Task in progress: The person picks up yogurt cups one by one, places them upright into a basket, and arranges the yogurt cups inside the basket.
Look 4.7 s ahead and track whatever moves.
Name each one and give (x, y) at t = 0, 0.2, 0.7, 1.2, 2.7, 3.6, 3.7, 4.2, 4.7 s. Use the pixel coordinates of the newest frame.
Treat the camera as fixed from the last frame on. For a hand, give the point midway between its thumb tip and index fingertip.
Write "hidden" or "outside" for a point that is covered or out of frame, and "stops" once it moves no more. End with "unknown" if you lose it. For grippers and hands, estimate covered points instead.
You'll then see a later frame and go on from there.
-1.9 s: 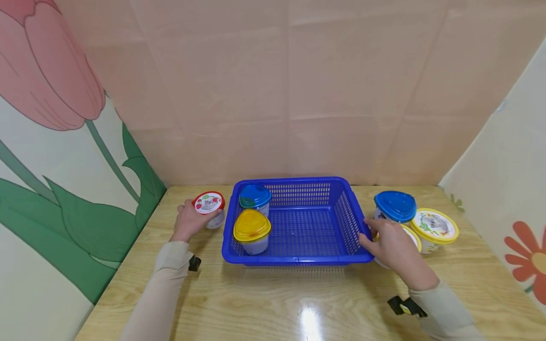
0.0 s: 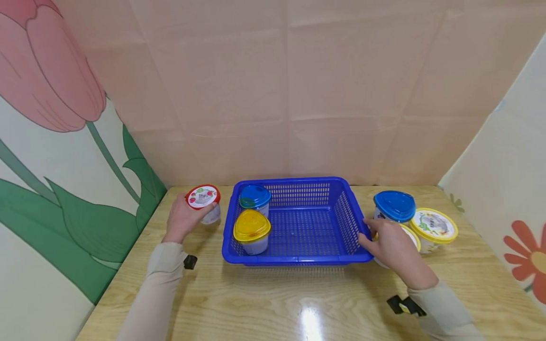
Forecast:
yogurt cup with round red-rimmed lid: (205, 202) (205, 199) (204, 195) (205, 190) (221, 180) (239, 178) (243, 178) (256, 179) (267, 180)
left hand: (212, 201) (212, 198) (211, 193) (212, 189) (229, 179) (245, 177) (248, 176) (263, 177) (277, 179)

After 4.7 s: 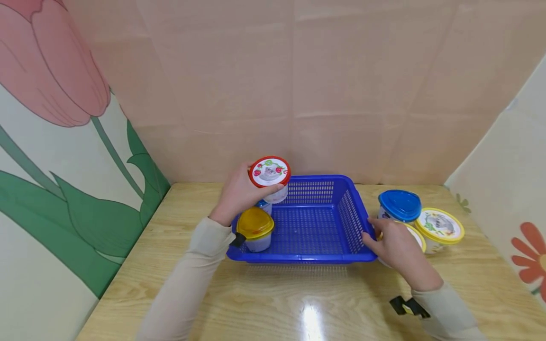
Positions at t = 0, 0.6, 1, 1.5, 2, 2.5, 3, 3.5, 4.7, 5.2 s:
yogurt cup with round red-rimmed lid: (270, 177) (283, 183) (288, 186) (293, 190) (296, 193) (296, 198) (297, 202) (297, 208) (294, 209) (291, 209)
left hand: (280, 176) (292, 181) (298, 184) (302, 187) (305, 189) (304, 192) (306, 198) (307, 203) (304, 209) (301, 209)

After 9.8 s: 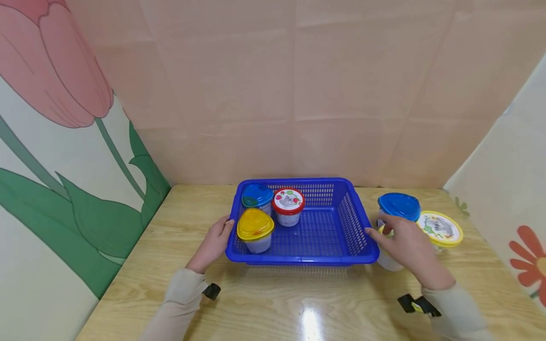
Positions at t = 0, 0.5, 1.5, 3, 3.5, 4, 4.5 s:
yogurt cup with round yellow-rimmed lid: (398, 248) (398, 248) (397, 245) (398, 246) (400, 243) (401, 237) (402, 232)
right hand: (381, 226) (410, 222) (412, 252) (415, 249) (418, 246) (419, 241) (422, 235)

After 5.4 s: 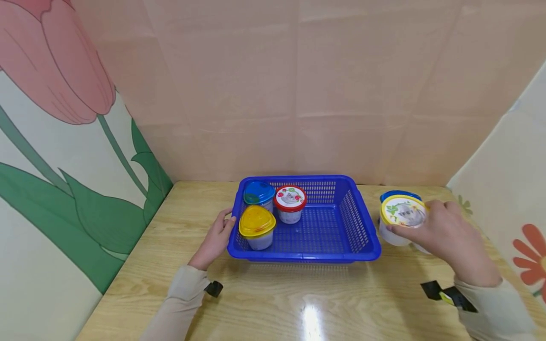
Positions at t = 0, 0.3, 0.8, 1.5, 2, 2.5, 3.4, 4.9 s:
yogurt cup with round yellow-rimmed lid: (403, 219) (402, 216) (400, 208) (375, 201) (357, 201) (340, 206) (317, 217) (300, 224)
right hand: (419, 221) (418, 217) (417, 209) (392, 201) (373, 201) (356, 205) (331, 214) (312, 221)

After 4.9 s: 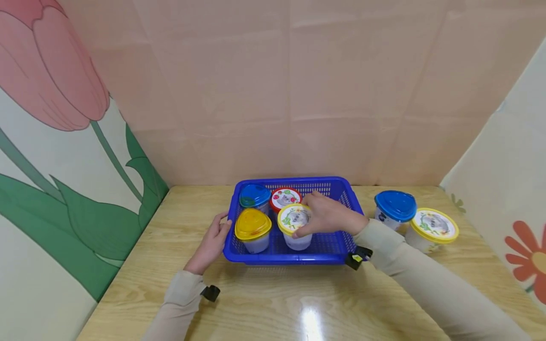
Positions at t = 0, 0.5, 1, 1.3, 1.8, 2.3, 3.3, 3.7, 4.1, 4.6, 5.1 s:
right hand: (307, 223) (306, 227) (305, 225) (304, 225) (304, 233) (305, 233) (306, 234) (306, 234) (305, 233) (308, 225) (323, 215)

